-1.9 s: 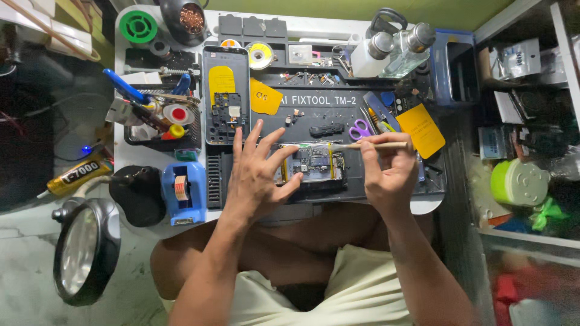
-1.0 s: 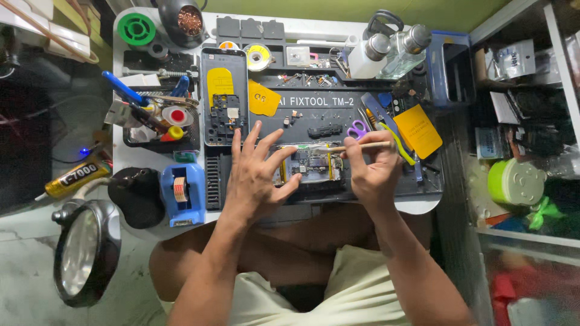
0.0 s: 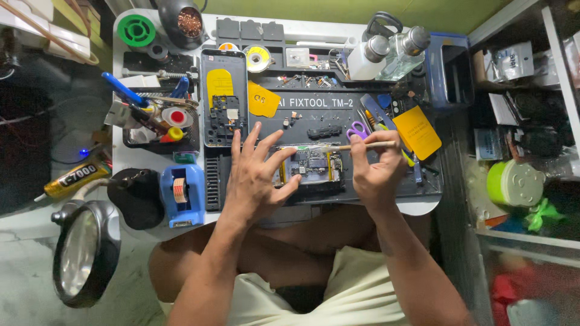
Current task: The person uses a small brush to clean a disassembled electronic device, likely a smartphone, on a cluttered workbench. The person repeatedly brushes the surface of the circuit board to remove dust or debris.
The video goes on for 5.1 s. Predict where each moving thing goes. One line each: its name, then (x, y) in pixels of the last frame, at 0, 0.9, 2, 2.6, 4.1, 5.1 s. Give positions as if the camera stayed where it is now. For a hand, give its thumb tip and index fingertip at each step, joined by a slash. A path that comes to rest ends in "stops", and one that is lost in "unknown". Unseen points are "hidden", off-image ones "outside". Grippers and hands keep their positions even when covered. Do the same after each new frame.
small wooden-handled brush: (359, 147) (348, 147) (338, 148) (346, 148) (334, 172) (345, 154)
right hand: (359, 134)/(366, 142) (343, 137)/(353, 147) (333, 139)/(343, 148) (342, 140)/(350, 149) (323, 171)/(332, 176) (344, 146)/(350, 153)

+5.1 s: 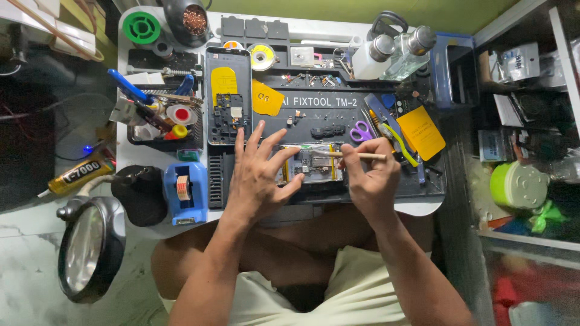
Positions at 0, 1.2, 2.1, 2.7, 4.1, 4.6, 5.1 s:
small wooden-handled brush: (349, 155) (346, 161) (350, 156) (343, 160) (356, 151) (356, 147) (361, 147)
right hand: (348, 146)/(354, 154) (342, 149)/(352, 160) (347, 146)/(354, 154) (341, 149)/(351, 160) (354, 140)/(363, 150) (357, 134)/(364, 146) (360, 133)/(368, 145)

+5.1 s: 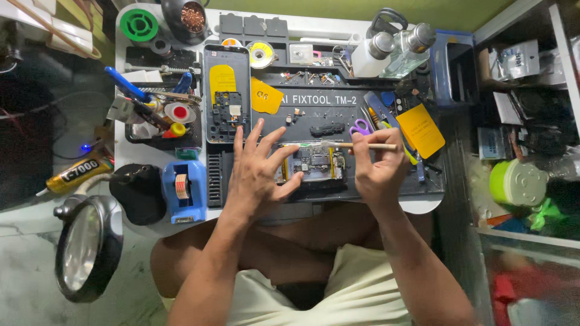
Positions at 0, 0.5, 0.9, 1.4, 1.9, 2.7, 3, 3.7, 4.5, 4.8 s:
small wooden-handled brush: (360, 146) (364, 147) (369, 149) (365, 151) (373, 149) (375, 146) (378, 148) (343, 150) (335, 147) (334, 148)
right hand: (359, 132)/(367, 144) (363, 134)/(369, 144) (366, 136)/(371, 145) (362, 139)/(370, 147) (368, 135)/(376, 146) (371, 134)/(378, 142) (372, 135)/(380, 146) (341, 139)/(350, 149) (330, 137)/(340, 145) (328, 137)/(339, 146)

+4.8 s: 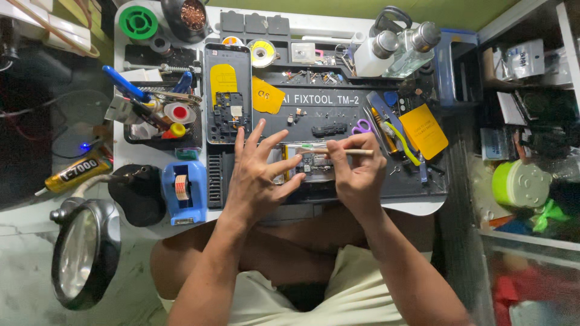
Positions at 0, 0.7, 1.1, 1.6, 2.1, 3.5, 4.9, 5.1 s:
small wooden-handled brush: (336, 151) (349, 150) (341, 164) (342, 176) (340, 175) (340, 178) (328, 185) (330, 187)
right hand: (330, 140)/(341, 149) (342, 136)/(350, 147) (330, 160)/(338, 165) (331, 172)/(337, 176) (326, 171)/(333, 177) (329, 175)/(336, 181) (318, 188)/(324, 190) (320, 186)/(326, 190)

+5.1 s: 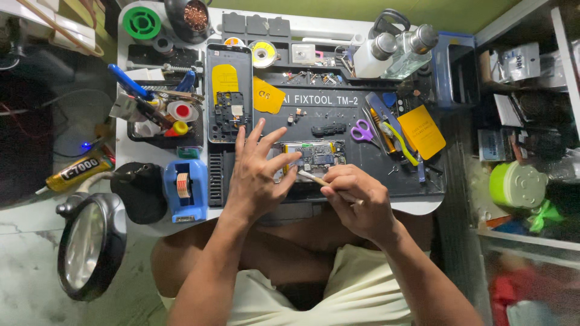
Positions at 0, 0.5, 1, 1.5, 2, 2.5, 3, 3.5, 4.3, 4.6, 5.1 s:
small wooden-handled brush: (330, 187) (356, 172) (355, 173) (353, 175) (348, 174) (351, 171) (353, 172) (348, 173) (345, 167) stops
left hand: (295, 168)/(301, 157) (303, 172)/(302, 158) (303, 171)/(301, 157) (303, 171)/(301, 157) (303, 171)/(302, 157) (304, 171)/(302, 157) (303, 171)/(303, 157) (303, 171)/(303, 156) (307, 172)/(305, 157) stops
right hand: (321, 186)/(326, 190) (351, 164)/(358, 171) (348, 165)/(354, 172) (350, 165)/(355, 174) (341, 164)/(350, 174) (349, 162)/(357, 172) (347, 165)/(354, 173) (340, 166)/(348, 176) (338, 161)/(344, 169) stops

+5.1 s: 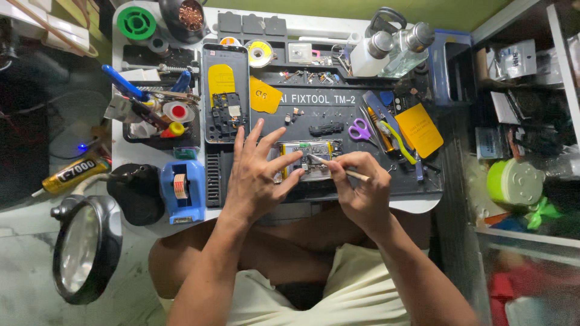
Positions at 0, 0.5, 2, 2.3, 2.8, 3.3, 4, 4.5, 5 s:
small wooden-handled brush: (339, 168) (341, 167) (365, 156) (363, 161) (367, 159) (352, 167) (364, 164) (362, 160) (359, 157)
right hand: (331, 162)/(337, 169) (332, 161)/(339, 168) (365, 145)/(368, 148) (361, 149)/(364, 154) (363, 148)/(367, 153) (347, 159)/(354, 163) (363, 151)/(369, 158) (361, 148)/(367, 156) (357, 146)/(361, 152)

